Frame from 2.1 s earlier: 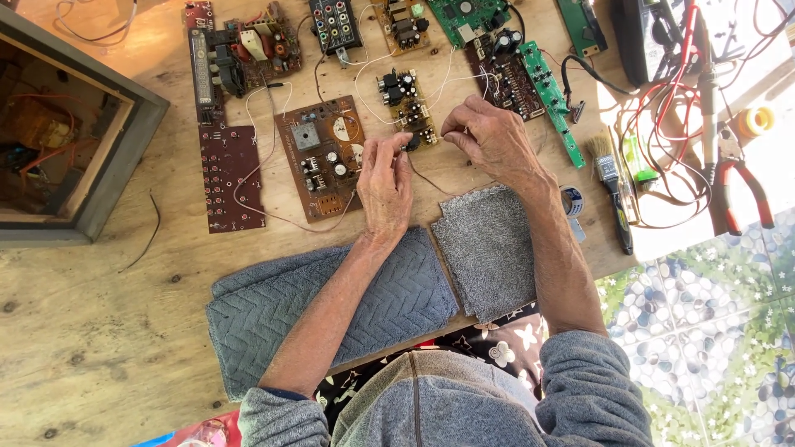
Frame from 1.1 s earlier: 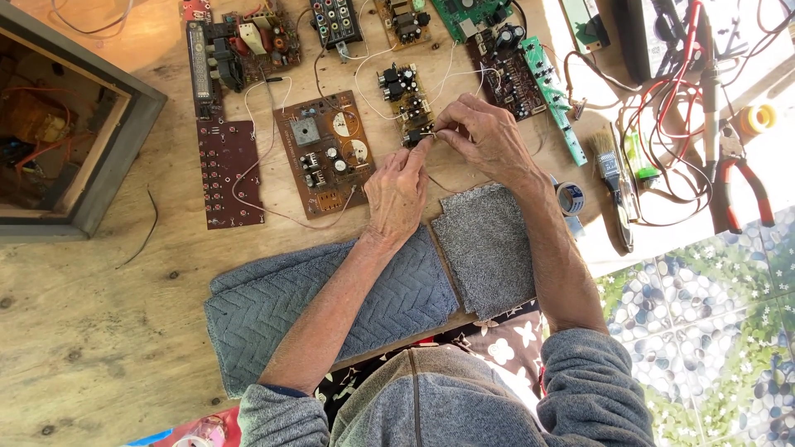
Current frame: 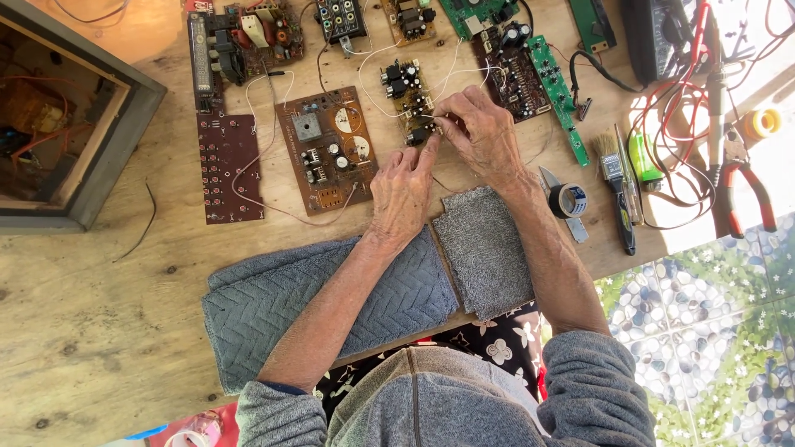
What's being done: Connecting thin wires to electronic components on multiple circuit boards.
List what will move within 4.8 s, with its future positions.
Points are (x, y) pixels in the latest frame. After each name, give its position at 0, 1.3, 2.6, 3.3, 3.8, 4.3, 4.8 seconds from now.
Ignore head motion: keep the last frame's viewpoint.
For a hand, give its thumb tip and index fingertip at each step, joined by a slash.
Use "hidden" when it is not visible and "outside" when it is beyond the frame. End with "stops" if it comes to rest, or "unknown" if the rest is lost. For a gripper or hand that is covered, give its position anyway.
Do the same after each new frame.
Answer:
thin pale pink wire: (432, 118) (441, 134) (443, 133) (438, 148) stops
left hand: (423, 170)/(434, 137) (423, 164)/(425, 148) (425, 165)/(430, 138) (429, 160)/(428, 153) (424, 155)/(424, 153) (433, 160)/(431, 154) (431, 156)/(429, 151)
right hand: (435, 116)/(438, 110) (445, 132)/(449, 128) (447, 131)/(449, 128) (440, 143)/(442, 139) stops

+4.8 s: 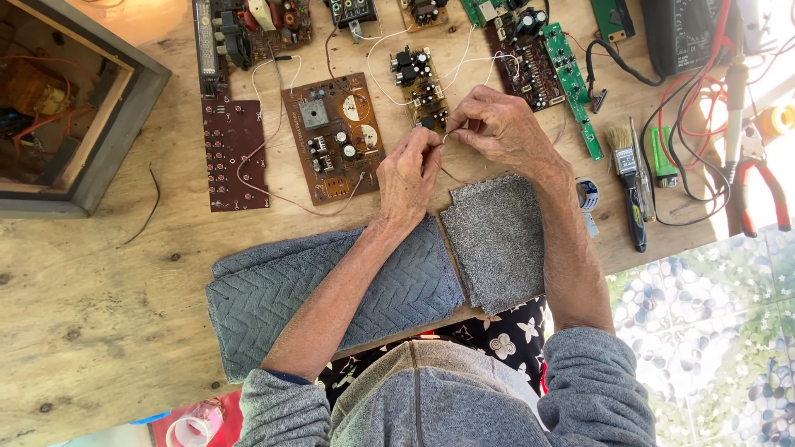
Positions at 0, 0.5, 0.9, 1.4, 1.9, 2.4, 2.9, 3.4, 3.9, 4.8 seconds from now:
right hand: (451, 133)/(452, 129) (448, 132)/(451, 128) (446, 136)/(449, 132) (445, 136)/(449, 131) (463, 123)/(465, 121) (463, 121)/(464, 120) (468, 123)/(465, 120) (467, 125)/(462, 121) (468, 123)/(463, 120) (461, 122)/(458, 119)

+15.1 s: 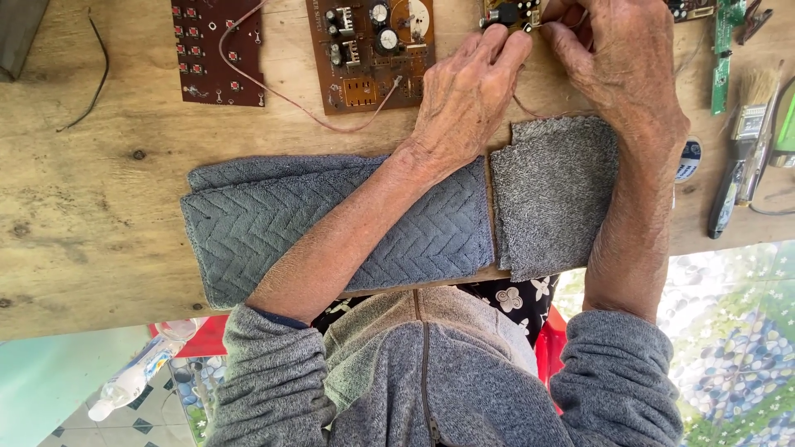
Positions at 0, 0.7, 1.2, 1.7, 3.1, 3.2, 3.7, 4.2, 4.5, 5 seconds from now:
left hand: (499, 54)/(510, 59) (505, 49)/(511, 60) (515, 62)/(525, 35) (512, 62)/(528, 25) (506, 58)/(519, 38) (507, 58)/(519, 37) (503, 60)/(514, 36) (504, 66)/(511, 53) (500, 63)/(513, 40) (498, 67)/(515, 39)

